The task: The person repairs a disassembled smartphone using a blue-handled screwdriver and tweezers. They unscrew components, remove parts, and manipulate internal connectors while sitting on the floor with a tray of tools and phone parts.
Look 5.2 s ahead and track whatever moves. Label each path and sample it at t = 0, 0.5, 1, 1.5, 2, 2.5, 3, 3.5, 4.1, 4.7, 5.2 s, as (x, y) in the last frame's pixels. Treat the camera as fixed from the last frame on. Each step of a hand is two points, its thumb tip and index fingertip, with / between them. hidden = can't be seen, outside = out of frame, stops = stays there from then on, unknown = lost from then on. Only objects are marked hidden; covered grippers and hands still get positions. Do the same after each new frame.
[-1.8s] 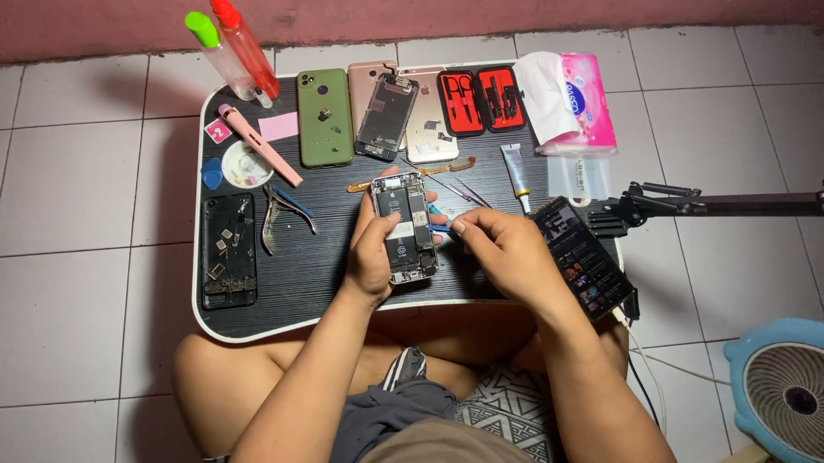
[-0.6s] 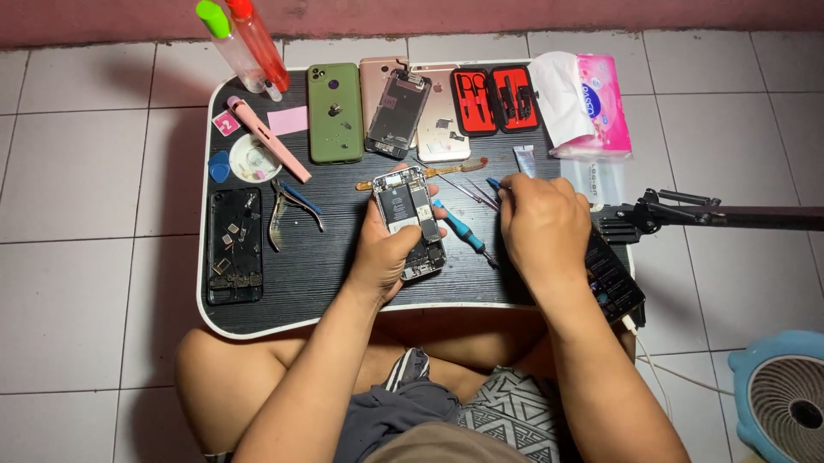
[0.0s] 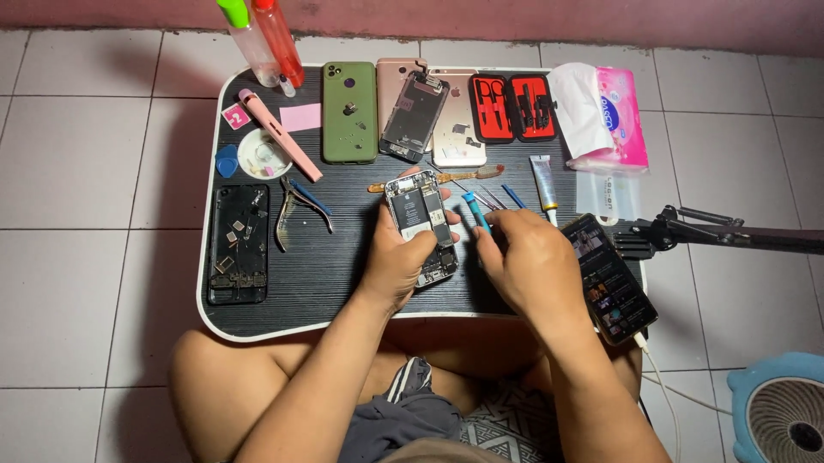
blue-handled screwdriver: (480, 219) (462, 229) (482, 230) stops
small black tweezers: hidden hidden hidden hidden hidden hidden (525, 113) (518, 140) (444, 229) (442, 208) (452, 215)
left hand: (435, 241)/(416, 172) (432, 240)/(409, 170) (434, 241)/(413, 174) (433, 229)/(411, 173) (435, 220)/(412, 174) (435, 224)/(412, 174) (435, 225)/(412, 174) (426, 219)/(416, 178) (421, 215)/(413, 182) (437, 212)/(427, 185) (431, 208)/(427, 179)
right hand: (481, 233)/(488, 223) (467, 247)/(480, 232) (481, 250)/(492, 236) (489, 232)/(502, 217) (544, 98)/(536, 110) (533, 125)/(534, 126) (516, 133)/(551, 125) (538, 149)/(536, 147) (458, 214)/(450, 246) (454, 209)/(447, 201) (446, 208)/(444, 208)

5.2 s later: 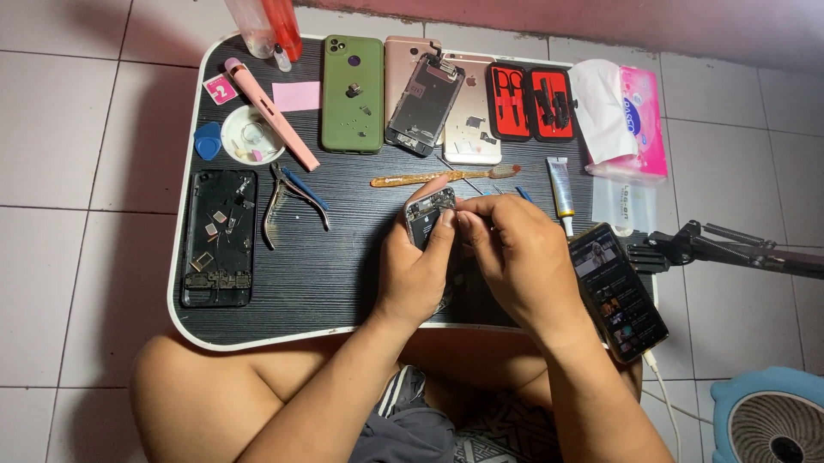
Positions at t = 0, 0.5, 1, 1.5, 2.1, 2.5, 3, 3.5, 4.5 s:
opened smartphone with exposed battery: (434, 247) (435, 247) (432, 251) (439, 255) (435, 252) (418, 254) (174, 306) (286, 348) (434, 309)
small black tweezers: (477, 224) (489, 233) (474, 236) (460, 240) (504, 150) (528, 103) (526, 123) stops
metal nippers: (287, 198) (287, 198) (287, 198) (287, 198) (287, 198) (287, 198) (286, 207) (370, 255) (520, 247)
left hand: (447, 211)/(442, 177) (441, 208)/(441, 174) (449, 212)/(445, 180) (456, 214)/(456, 189) (452, 213)/(452, 188) (420, 216)/(420, 182) (101, 270)/(140, 219) (243, 298)/(317, 258) (405, 241)/(445, 216)
right hand: (465, 213)/(462, 213) (462, 212)/(459, 214) (469, 216)/(461, 214) (470, 218)/(462, 214) (508, 186)/(493, 181) (537, 116)/(543, 105) (309, 225)/(326, 217) (387, 262)/(384, 257) (511, 266)/(532, 229)

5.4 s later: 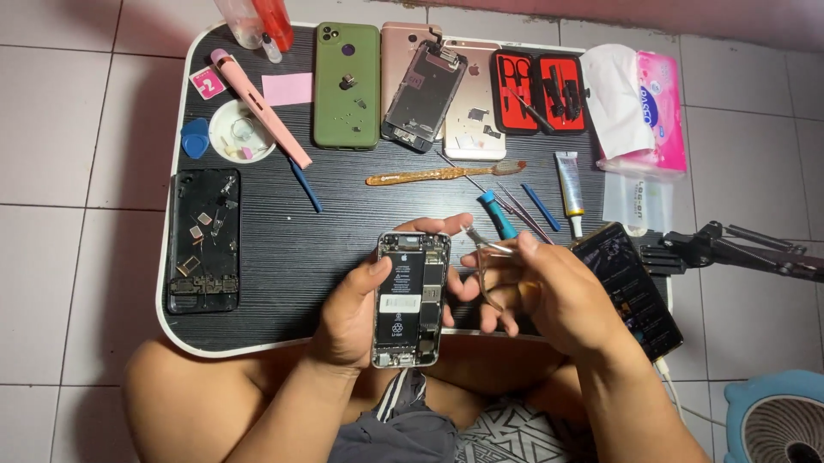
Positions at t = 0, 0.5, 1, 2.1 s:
opened smartphone with exposed battery: (411, 300) (429, 312) (431, 309) (429, 303)
metal nippers: (492, 260) (489, 250) (490, 255) (468, 264)
left hand: (388, 262)/(444, 231) (425, 264)/(467, 217) (419, 242)/(479, 228) (396, 242)/(451, 216)
right hand: (519, 234)/(463, 266) (476, 294)/(514, 201) (473, 304)/(471, 227) (466, 292)/(477, 247)

